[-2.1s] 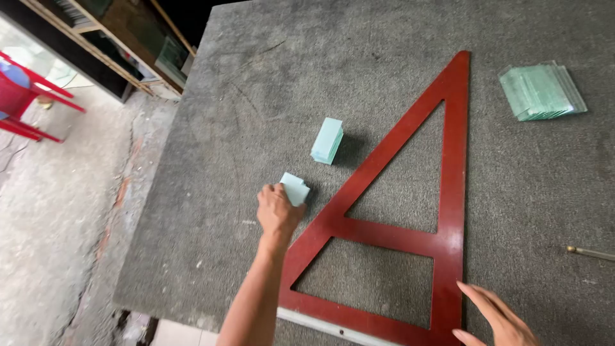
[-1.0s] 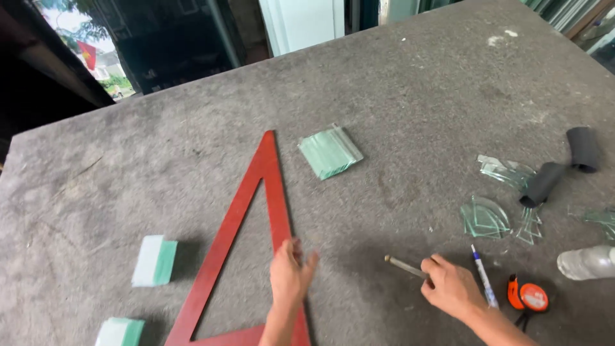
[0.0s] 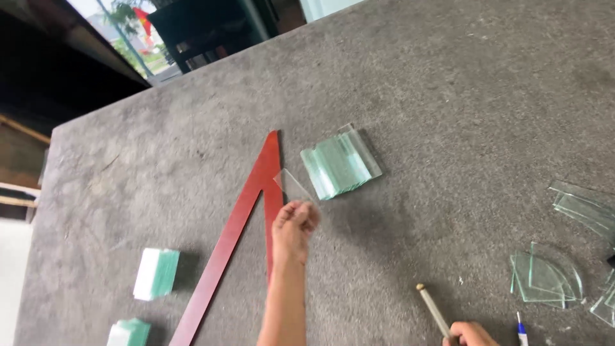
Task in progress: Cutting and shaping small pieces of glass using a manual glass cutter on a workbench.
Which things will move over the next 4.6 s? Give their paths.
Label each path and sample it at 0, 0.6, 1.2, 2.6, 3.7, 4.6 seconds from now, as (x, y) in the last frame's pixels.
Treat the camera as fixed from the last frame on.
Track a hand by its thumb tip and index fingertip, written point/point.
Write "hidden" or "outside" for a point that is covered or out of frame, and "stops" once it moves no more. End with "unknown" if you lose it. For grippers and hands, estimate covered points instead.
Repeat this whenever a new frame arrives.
brass-capped glass cutter: (440, 322) outside outside outside stops
blue and white marker pen: (523, 335) (523, 335) (523, 335) outside outside outside
clear glass strip: (296, 192) outside outside outside stops
left hand: (304, 207)/(301, 205) outside outside outside outside outside
right hand: (449, 345)/outside outside outside outside outside outside

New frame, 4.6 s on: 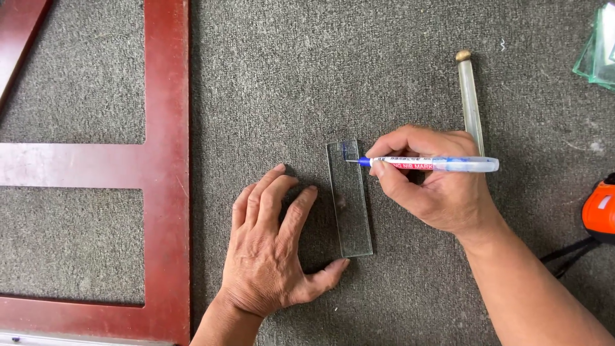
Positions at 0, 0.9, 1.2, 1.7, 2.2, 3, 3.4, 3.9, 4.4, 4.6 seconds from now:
blue and white marker pen: (428, 163) (424, 175) (423, 179) (437, 206) (429, 208) (434, 216) (441, 233) (422, 265) (426, 271) (426, 273)
left hand: (346, 260)/(315, 187) (346, 257)/(313, 189) (342, 257)/(311, 189) (340, 257)/(310, 189) (346, 267)/(336, 195) stops
right hand: (375, 170)/(374, 161) (376, 190)/(369, 182) (376, 196)/(370, 191) (386, 205)/(381, 194) (377, 206)/(376, 199) (383, 214)/(379, 209) (388, 231)/(383, 228) (381, 241)/(379, 230) (382, 248)/(380, 243) (383, 255)/(380, 247)

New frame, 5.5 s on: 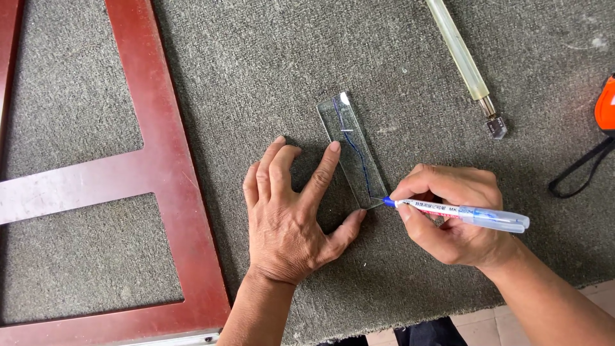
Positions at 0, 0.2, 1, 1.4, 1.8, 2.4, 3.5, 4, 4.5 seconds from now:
brass-capped glass cutter: (462, 60) (462, 60) (462, 60) (471, 83) outside outside outside hidden hidden
blue and white marker pen: (455, 212) (455, 221) (580, 39) outside stops
left hand: (364, 210)/(335, 146) (364, 210)/(335, 147) (335, 207)/(302, 148) (335, 215)/(298, 154) outside/(405, 327) outside outside unknown
right hand: (402, 208)/(399, 208) (406, 221)/(400, 218) (552, 60)/(578, 105) (456, 121)/(478, 111) outside outside outside outside unknown

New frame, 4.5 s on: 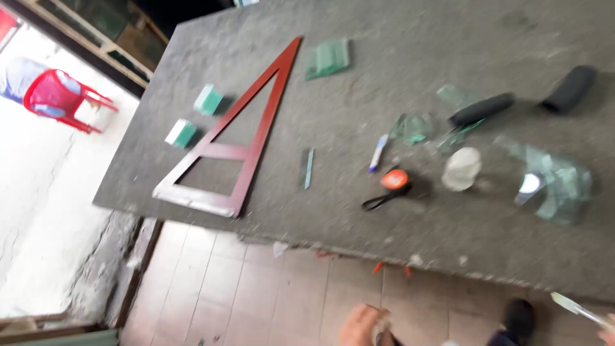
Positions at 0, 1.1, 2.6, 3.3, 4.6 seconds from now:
brass-capped glass cutter: hidden (311, 206) (305, 179) stops
left hand: (387, 333)/(389, 319) (277, 207)/(288, 179) (277, 209)/(293, 185) stops

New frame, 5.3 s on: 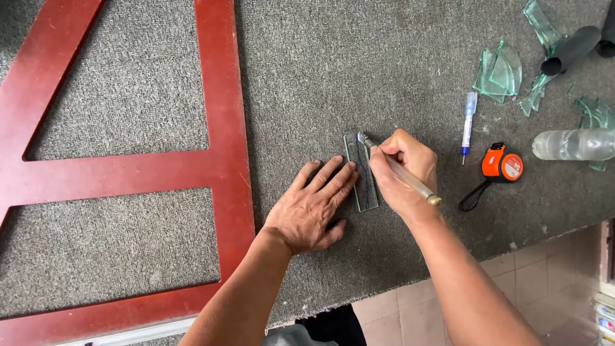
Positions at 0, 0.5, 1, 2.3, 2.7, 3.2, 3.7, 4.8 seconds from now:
brass-capped glass cutter: (399, 169) (400, 176) (403, 187) (408, 219) (402, 243) (403, 249) (356, 193) (449, 243)
clear glass strip: (361, 171) (361, 171) (361, 171) (361, 171) (361, 171) (361, 171) (356, 155) (448, 188)
left hand: (339, 224)/(351, 174) (338, 223)/(349, 175) (337, 223)/(349, 174) (334, 222)/(348, 171) (336, 224)/(348, 174) (337, 218)/(349, 165) (340, 223)/(330, 207) (424, 218)/(422, 242)
right hand: (378, 150)/(383, 159) (379, 157)/(384, 167) (380, 169)/(385, 177) (385, 196)/(393, 206) (386, 215)/(389, 229) (384, 226)/(388, 231) (347, 196)/(366, 176) (454, 249)/(440, 250)

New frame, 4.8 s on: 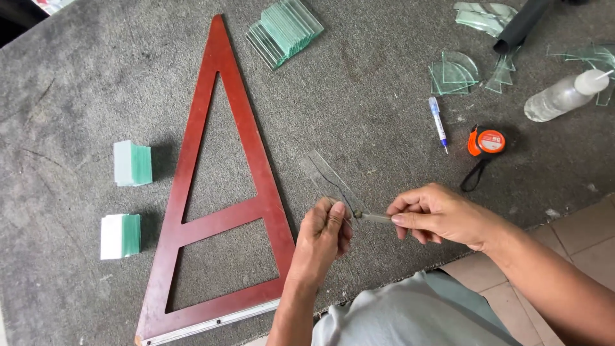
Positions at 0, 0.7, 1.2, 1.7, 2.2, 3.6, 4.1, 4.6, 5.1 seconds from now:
brass-capped glass cutter: (394, 220) (397, 230) (399, 226) (406, 235) (409, 233) (418, 134) (409, 128) stops
clear glass strip: (332, 185) (336, 188) (345, 195) (359, 189) (355, 198) (326, 185) stops
narrow wavy-edged glass piece: hidden hidden hidden hidden hidden (385, 158) (380, 126) (375, 118) (381, 114)
left hand: (341, 204)/(347, 219) (344, 210)/(349, 227) (351, 215)/(365, 242) (366, 218)/(371, 258) (361, 216)/(369, 251) (333, 192)/(323, 199) (299, 138)/(293, 149) (265, 46)/(252, 56) (262, 51)/(258, 58)
right hand: (396, 223)/(390, 227) (399, 230)/(391, 231) (376, 233)/(397, 250) (383, 246)/(406, 267) (388, 236)/(405, 257) (410, 139)/(415, 127) (384, 142)/(390, 144) (376, 129)/(384, 124) (381, 125)/(387, 122)

